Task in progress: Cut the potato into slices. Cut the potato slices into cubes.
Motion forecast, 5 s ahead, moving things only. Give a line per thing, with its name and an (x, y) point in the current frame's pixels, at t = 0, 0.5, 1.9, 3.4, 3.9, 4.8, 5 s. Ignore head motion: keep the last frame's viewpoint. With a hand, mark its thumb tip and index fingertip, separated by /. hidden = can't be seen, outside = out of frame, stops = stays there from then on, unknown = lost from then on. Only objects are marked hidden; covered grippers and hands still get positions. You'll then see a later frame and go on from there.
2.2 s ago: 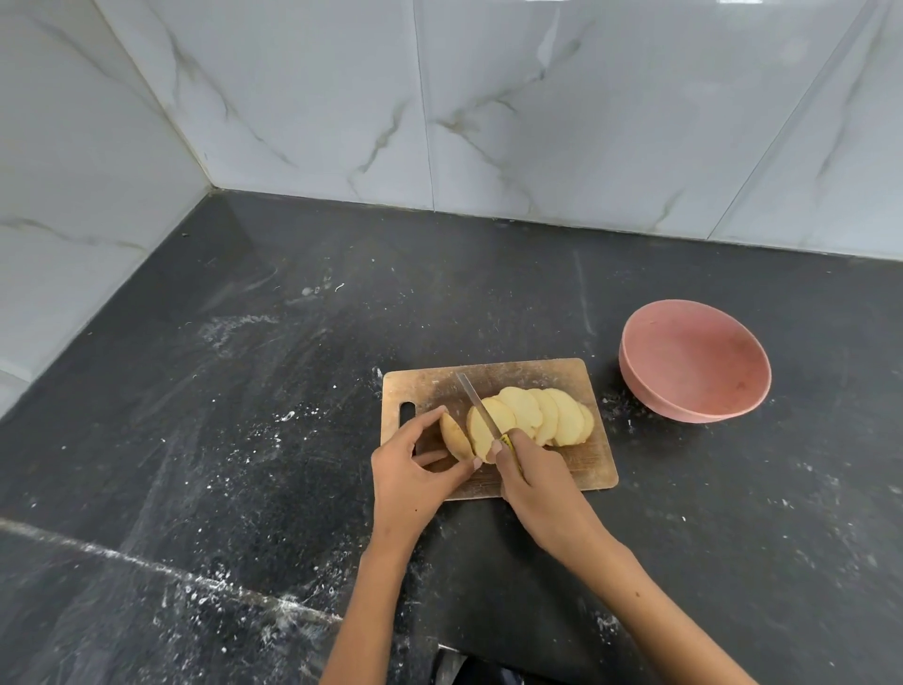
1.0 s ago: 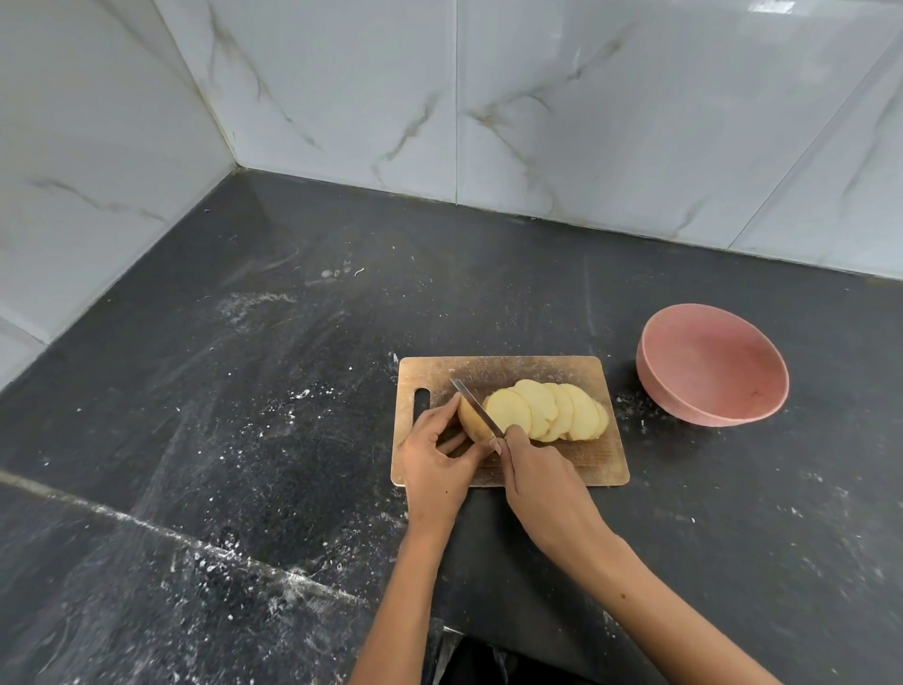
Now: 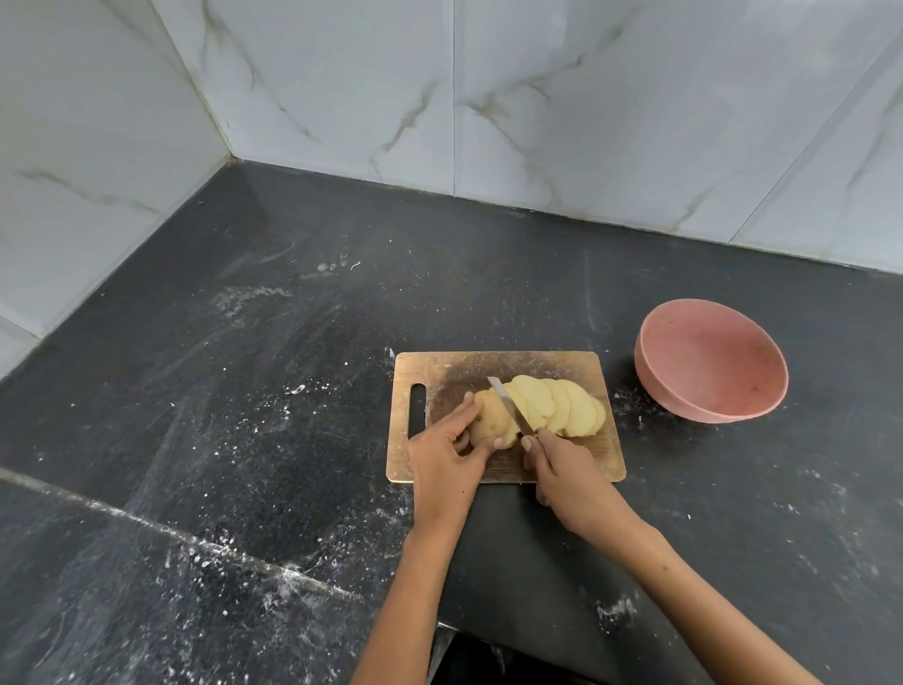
small knife with yellow handle: (516, 415) (510, 418) (511, 452) (488, 432) (503, 459) (509, 429) (496, 431)
potato end piece with skin: (491, 419) (486, 416) (485, 416) (482, 396) (477, 399) (461, 432) (466, 434)
left hand: (499, 441)/(476, 396) (482, 441)/(473, 407) (481, 442)/(478, 408) (490, 401)/(482, 396) (482, 400)/(477, 387) (467, 446)/(469, 410) (476, 456)/(468, 426)
right hand: (521, 434)/(529, 465) (514, 432)/(512, 464) (504, 459)/(504, 487) (485, 443)/(485, 443) (513, 480)/(515, 493) (513, 443)/(521, 463) (505, 445)/(513, 465)

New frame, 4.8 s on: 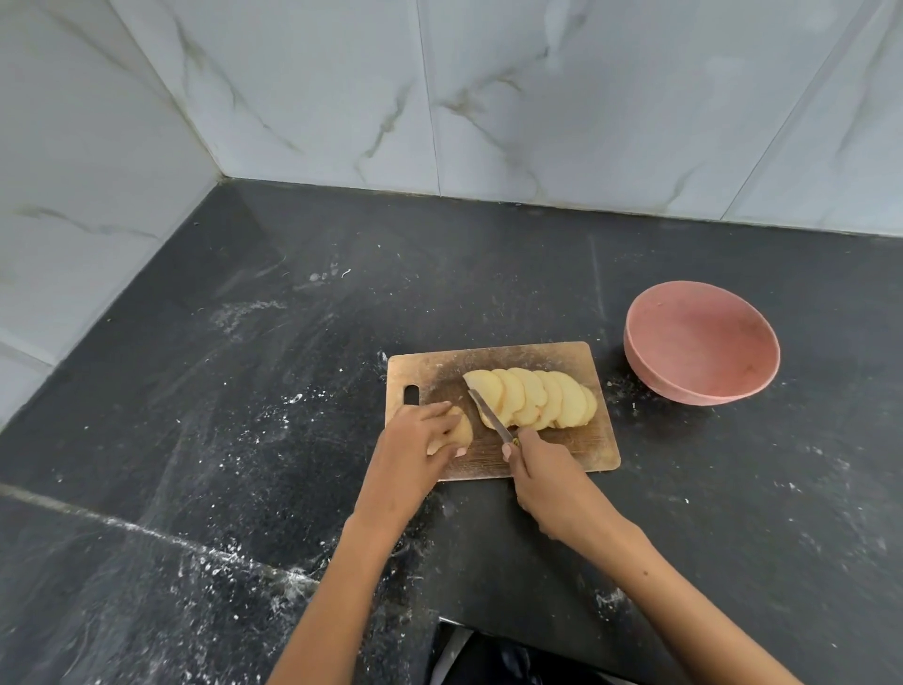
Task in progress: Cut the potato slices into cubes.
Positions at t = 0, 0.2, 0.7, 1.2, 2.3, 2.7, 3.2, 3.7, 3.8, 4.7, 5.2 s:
small knife with yellow handle: (498, 425) (487, 428) (476, 428) (516, 471) (522, 473) (485, 438) (492, 448) (494, 438) (484, 434) (516, 479) (469, 437)
left hand: (461, 444)/(461, 408) (470, 453)/(461, 424) (464, 449)/(457, 421) (464, 447)/(457, 418) (462, 451)/(455, 426) (462, 455)/(455, 429) stops
right hand: (503, 439)/(512, 457) (496, 441)/(505, 460) (484, 442)/(495, 455) (525, 486)/(546, 508) (530, 489)/(550, 506) (489, 448)/(503, 462) (497, 470)/(511, 483) (496, 452)/(513, 476) (486, 447)/(500, 466) (524, 496)/(546, 516) (477, 452)/(489, 468)

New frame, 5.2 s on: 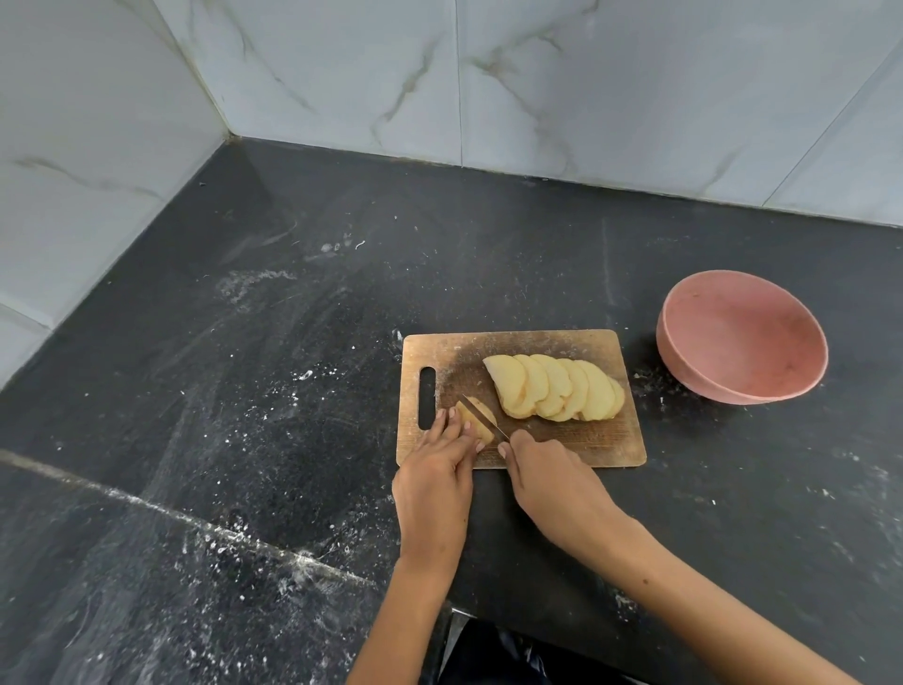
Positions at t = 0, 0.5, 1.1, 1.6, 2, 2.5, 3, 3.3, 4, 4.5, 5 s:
small knife with yellow handle: (490, 425) (498, 441) (523, 464) (538, 449) (491, 427) (473, 417) (487, 430) (524, 464) (485, 430) (488, 438) (502, 449)
left hand: (473, 447)/(473, 423) (472, 447)/(472, 422) (473, 445)/(471, 423) (476, 446)/(470, 421) (478, 446)/(468, 424) (472, 451)/(468, 426) (475, 448)/(469, 428) (474, 447)/(468, 425) (473, 451)/(463, 431) (472, 452)/(468, 434) (474, 456)/(472, 442)
right hand: (498, 442)/(509, 458) (522, 479)/(520, 469) (546, 494)/(550, 494) (551, 468)/(564, 501) (505, 441)/(521, 458) (497, 440)/(498, 444) (510, 460)/(512, 459) (542, 491)/(562, 517) (496, 445)/(512, 466) (514, 473)/(513, 472) (515, 473)/(525, 482)

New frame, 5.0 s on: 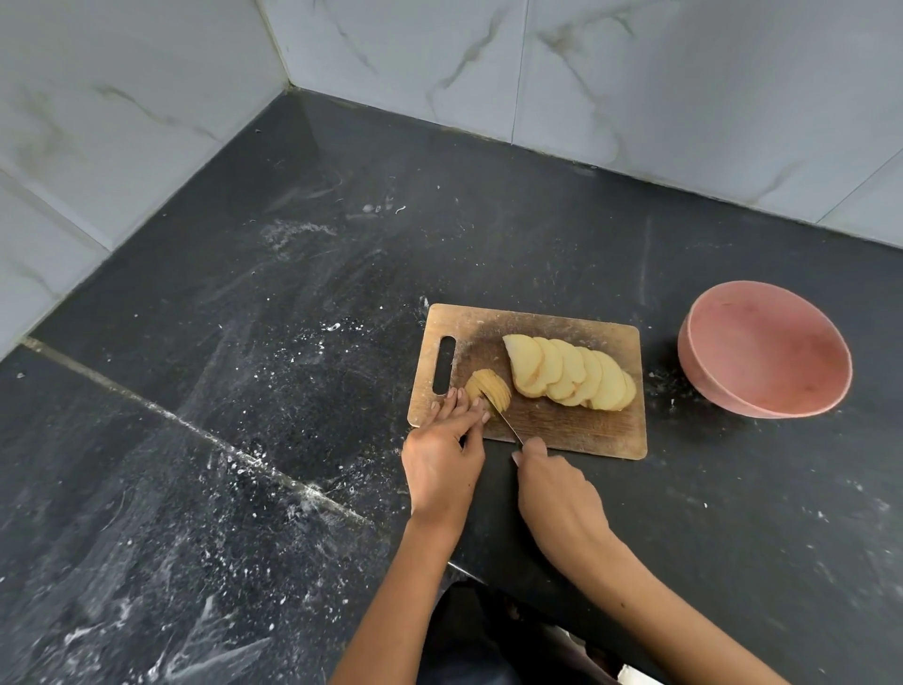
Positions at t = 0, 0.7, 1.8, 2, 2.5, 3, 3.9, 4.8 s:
small knife with yellow handle: (508, 424) (526, 411) (489, 411) (489, 409) (496, 417) (524, 448) (481, 404) (502, 426)
right hand: (517, 447)/(525, 458) (530, 432)/(542, 448) (499, 436)/(505, 451) (499, 432)/(507, 447) (516, 455)/(518, 457) (529, 466)/(545, 487) (513, 448)/(504, 441) (507, 443)/(523, 464)

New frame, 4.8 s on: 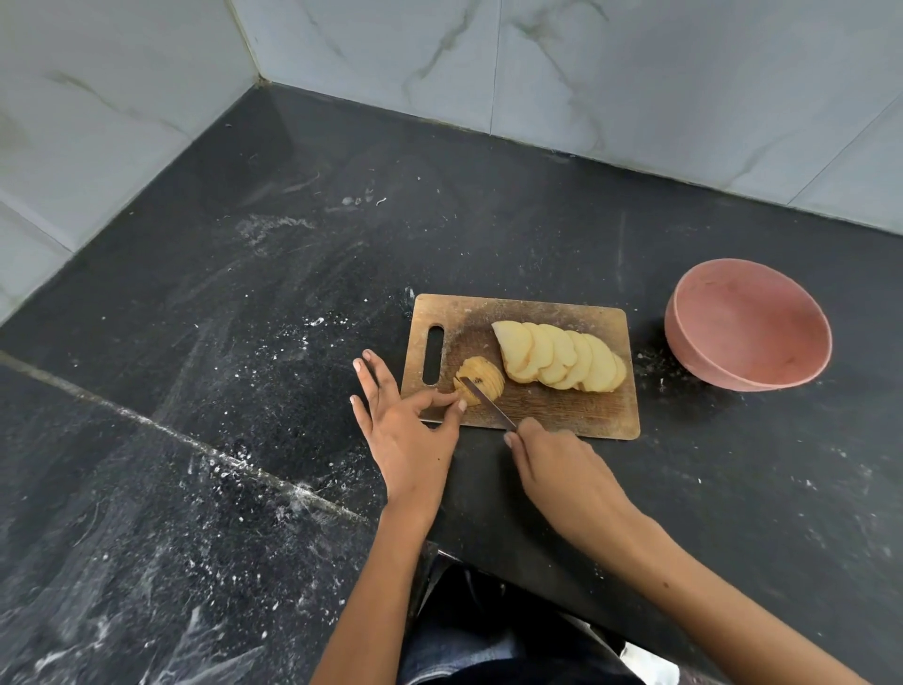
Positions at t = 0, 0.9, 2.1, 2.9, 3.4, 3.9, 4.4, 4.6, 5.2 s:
small knife with yellow handle: (497, 411) (486, 410) (562, 396) (517, 373) (514, 345) (510, 370) (504, 365) (491, 366) (526, 349)
left hand: (462, 400)/(457, 393) (458, 401)/(456, 409) (464, 407)/(487, 373) (471, 407)/(493, 380) (476, 402)/(493, 369) (466, 401)/(476, 392) (464, 409)/(476, 387) (459, 411)/(476, 394) (479, 405)/(488, 373)
right hand: (503, 428)/(519, 449) (490, 428)/(502, 445) (566, 416)/(571, 452) (518, 391)/(514, 365) (512, 367)/(510, 367) (481, 414)/(498, 400) (476, 403)/(494, 384) (481, 396)/(491, 380) (511, 369)/(521, 384)

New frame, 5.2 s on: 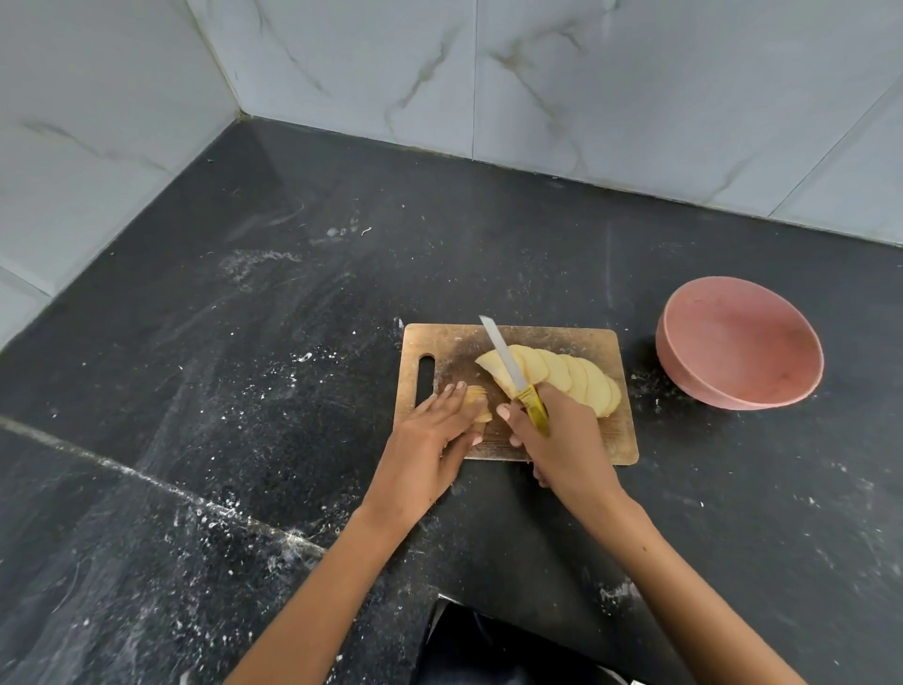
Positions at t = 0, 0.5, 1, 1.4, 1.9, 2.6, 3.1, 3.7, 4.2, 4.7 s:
small knife with yellow handle: (518, 379) (498, 413) (496, 422) (502, 430) (528, 431) (480, 404) (494, 427) (524, 435) (480, 413) (474, 407)
left hand: (474, 438)/(480, 404) (473, 435)/(480, 408) (477, 427)/(481, 410) (479, 424)/(484, 411) (481, 427)/(474, 386) (469, 425)/(470, 397) (472, 422)/(469, 397) (475, 431)/(465, 398) (475, 430)/(466, 402) (459, 425)/(465, 404)
right hand: (504, 400)/(515, 414) (502, 428)/(508, 447) (501, 456)/(505, 457) (506, 459)/(512, 468) (532, 448)/(535, 483) (486, 429)/(490, 425) (503, 461)/(504, 460) (527, 455)/(534, 487) (485, 435)/(492, 441) (486, 437)/(485, 430)

